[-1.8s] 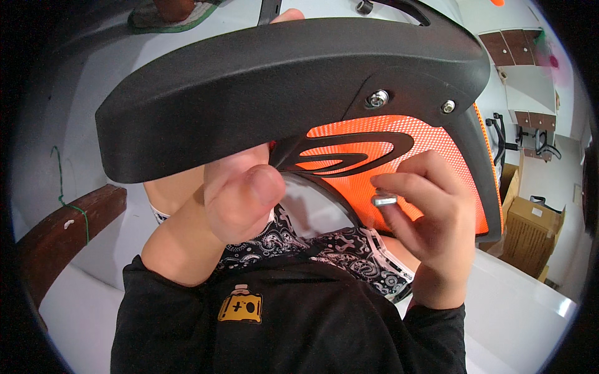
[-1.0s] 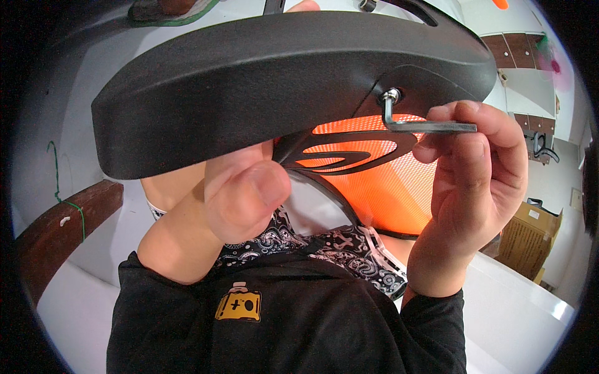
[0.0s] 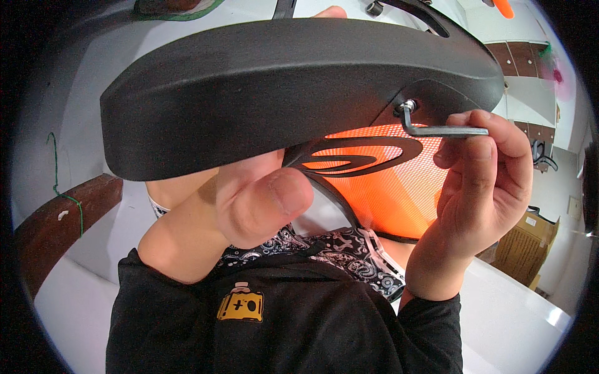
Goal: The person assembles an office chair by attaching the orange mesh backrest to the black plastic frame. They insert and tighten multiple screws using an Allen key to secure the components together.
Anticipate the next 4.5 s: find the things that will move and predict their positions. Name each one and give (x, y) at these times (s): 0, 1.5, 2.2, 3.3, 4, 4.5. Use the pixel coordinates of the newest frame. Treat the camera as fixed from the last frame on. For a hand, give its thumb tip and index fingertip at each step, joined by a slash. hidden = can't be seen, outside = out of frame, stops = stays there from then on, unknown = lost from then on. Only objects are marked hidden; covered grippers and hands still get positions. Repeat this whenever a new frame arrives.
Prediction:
silver Allen key: (438, 132) (432, 124) (394, 133) (369, 124) (408, 143) (411, 133)
silver hex screw: (409, 106) (406, 103) (397, 99) stops
left hand: (303, 198)/(338, 65) (295, 200)/(305, 94) (307, 181)/(313, 125) (301, 155)/(311, 152) (327, 155)/(344, 131) (328, 148)/(361, 122)
right hand: (480, 137)/(473, 105) (422, 139)/(469, 113) (384, 156)/(378, 141) (318, 151)/(342, 145) (420, 163)/(431, 144) (433, 150)/(437, 128)

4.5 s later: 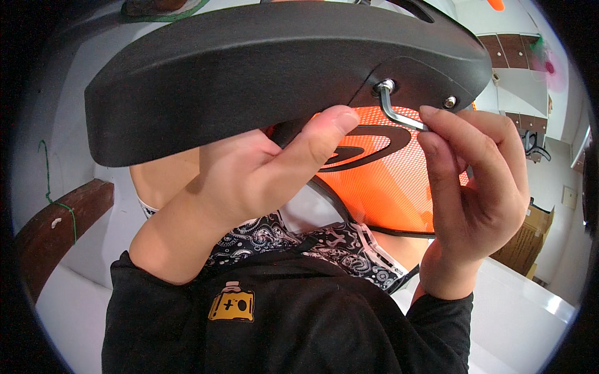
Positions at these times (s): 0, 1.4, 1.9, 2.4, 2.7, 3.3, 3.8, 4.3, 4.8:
silver Allen key: (401, 119) (402, 103) (402, 99) (386, 108) (389, 114) (348, 115) (362, 108) (304, 124) (366, 127)
left hand: (315, 139)/(348, 110) (351, 132)/(364, 100) (358, 106)/(359, 57) (337, 127)/(346, 91) (330, 140)/(337, 113) (325, 151)/(350, 107) (321, 151)/(338, 102) (321, 156)/(337, 106) (322, 143)/(340, 91)
right hand: (424, 135)/(428, 112) (425, 114)/(426, 93) (404, 108)/(427, 94) (368, 137)/(391, 127) (398, 153)/(403, 133) (330, 121)/(358, 21) (322, 147)/(334, 115) (290, 143)/(313, 131) (345, 147)/(372, 129)

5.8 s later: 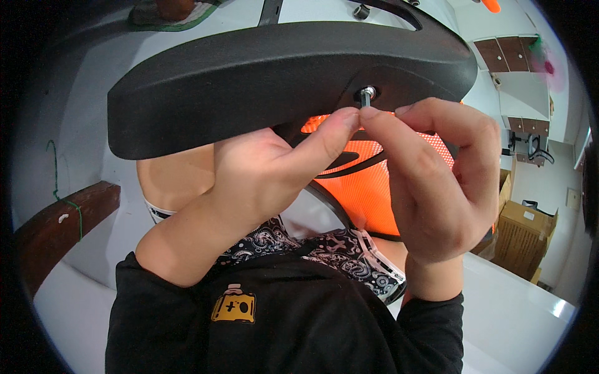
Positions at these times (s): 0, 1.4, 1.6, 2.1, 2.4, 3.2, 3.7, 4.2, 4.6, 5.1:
silver Allen key: (366, 101) (380, 113) (392, 123) (393, 125) (386, 118) (405, 128) (359, 113) (337, 118) (338, 121) (374, 136)
orange mesh chair backrest with black armrest frame: (308, 89) (296, 100) (300, 102) (298, 104) (292, 100) (298, 94) (309, 88) (324, 88) (313, 89) (306, 91)
silver hex screw: (369, 93) (368, 101) (367, 104) (363, 103) (360, 101) (383, 100) (366, 97) (355, 97) (356, 96) (359, 97)
left hand: (329, 134)/(362, 105) (376, 136)/(372, 101) (375, 144)/(376, 110) (379, 149)/(380, 109) (384, 143)/(376, 106) (376, 126)/(364, 109) (337, 134)/(350, 127) (303, 137)/(337, 139) (288, 128)/(335, 135) (337, 144)/(348, 107)
right hand: (392, 141)/(377, 116) (409, 156)/(394, 121) (402, 150)/(410, 143) (404, 141)/(432, 152) (400, 137)/(418, 112) (392, 135)/(418, 142) (306, 160)/(319, 157) (310, 136)/(324, 134) (307, 146)/(320, 146) (393, 151)/(398, 133)

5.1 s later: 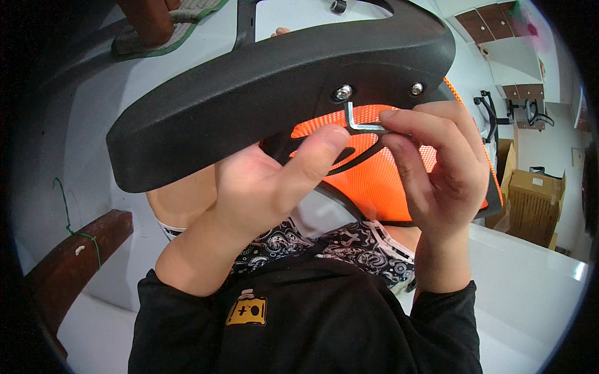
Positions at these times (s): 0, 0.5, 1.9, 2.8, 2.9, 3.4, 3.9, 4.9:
silver Allen key: (365, 127) (366, 115) (376, 97) (329, 115) (320, 110) (324, 109) (346, 126) (363, 109)
left hand: (329, 141)/(335, 104) (339, 138)/(339, 95) (343, 99)/(328, 71) (301, 128)/(324, 116) (292, 127)/(324, 118) (265, 108)/(328, 119) (291, 108)/(314, 126) (336, 132)/(343, 95)
right hand: (386, 139)/(387, 120) (393, 120)/(387, 101) (381, 103)/(394, 84) (309, 192)/(301, 136) (296, 197)/(283, 142) (294, 137)/(306, 124) (355, 146)/(353, 130) (378, 112)/(391, 97)

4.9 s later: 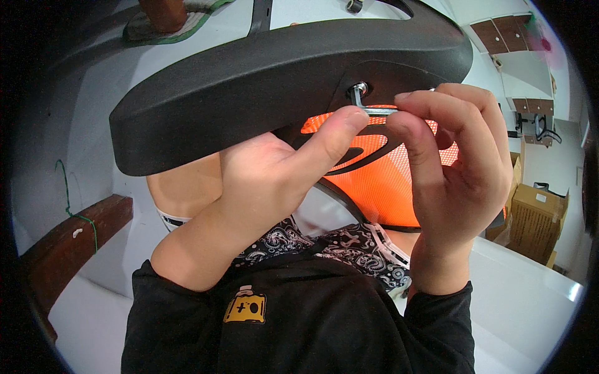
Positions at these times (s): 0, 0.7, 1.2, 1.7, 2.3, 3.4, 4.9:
silver Allen key: (376, 111) (376, 101) (368, 104) (374, 93) (357, 111) (373, 134) (387, 104)
left hand: (347, 133)/(357, 94) (359, 118)/(355, 85) (353, 111)/(352, 87) (347, 94)/(338, 98) (290, 100)/(330, 82) (336, 133)/(348, 108) unknown
right hand: (392, 115)/(406, 101) (400, 103)/(407, 91) (393, 96)/(400, 78) (384, 97)/(399, 77) (339, 164)/(347, 131) (356, 162)/(359, 143) (416, 111)/(411, 86)

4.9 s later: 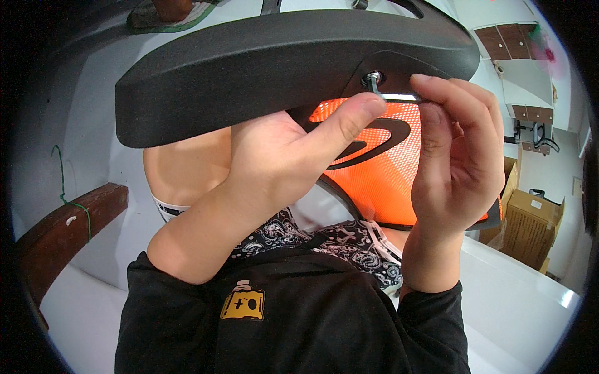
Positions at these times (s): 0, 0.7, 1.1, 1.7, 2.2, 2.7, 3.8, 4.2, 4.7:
silver Allen key: (395, 97) (392, 83) (382, 90) (339, 95) (346, 144) (386, 108) (397, 92) (393, 88) (365, 102)
silver hex screw: (373, 79) (367, 78) (362, 72) (366, 73) (368, 82) (372, 82) (377, 83) (372, 79) (362, 77)
right hand: (422, 106)/(419, 82) (404, 88)/(409, 59) (396, 105)/(409, 93) (299, 168)/(306, 128) (311, 139)/(333, 133) (392, 119)/(403, 97) (411, 100)/(427, 76) (413, 97)/(424, 87) (352, 161)/(363, 129)

